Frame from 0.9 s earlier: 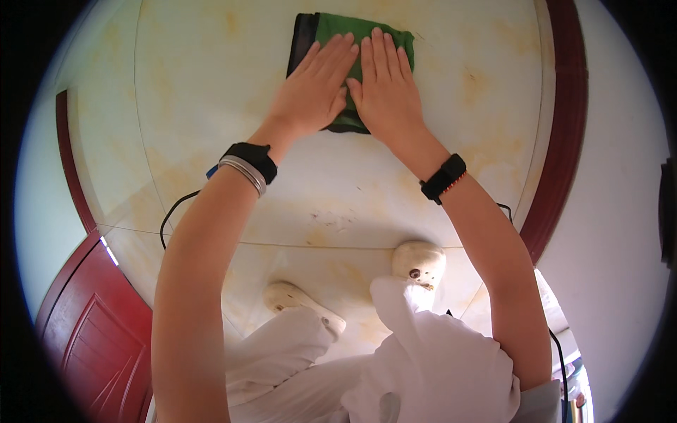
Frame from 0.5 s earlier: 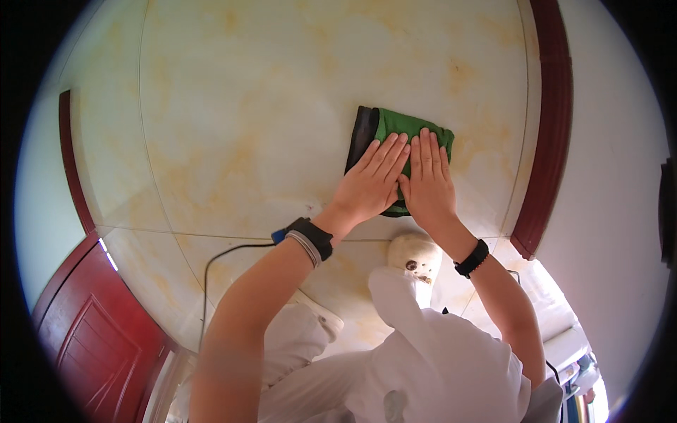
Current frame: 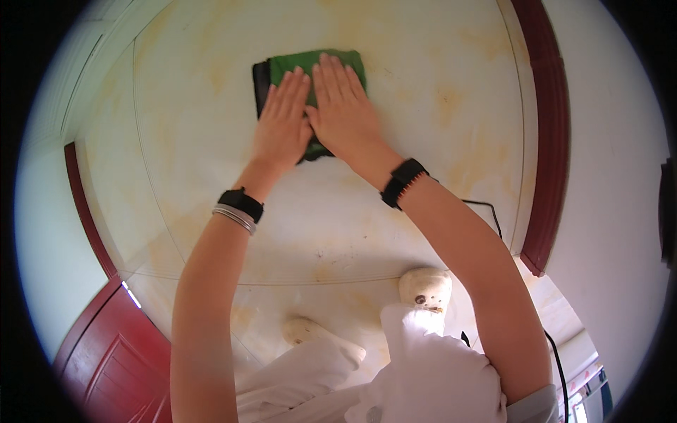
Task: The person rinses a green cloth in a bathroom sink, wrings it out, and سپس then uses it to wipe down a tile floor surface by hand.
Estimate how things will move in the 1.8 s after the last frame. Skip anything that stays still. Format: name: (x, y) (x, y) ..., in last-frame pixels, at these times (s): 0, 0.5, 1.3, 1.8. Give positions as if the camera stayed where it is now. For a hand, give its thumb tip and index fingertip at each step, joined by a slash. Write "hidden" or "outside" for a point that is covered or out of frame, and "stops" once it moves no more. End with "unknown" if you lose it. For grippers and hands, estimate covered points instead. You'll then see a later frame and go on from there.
folded green cloth with black edge: (310, 103) (329, 82) (360, 126) (325, 79)
left hand: (305, 115)/(306, 78) (320, 94)/(332, 56) (353, 138)/(364, 106) (311, 94)/(330, 55)
right hand: (308, 106)/(320, 66) (326, 87)/(345, 50) (357, 136)/(379, 102) (322, 88)/(344, 49)

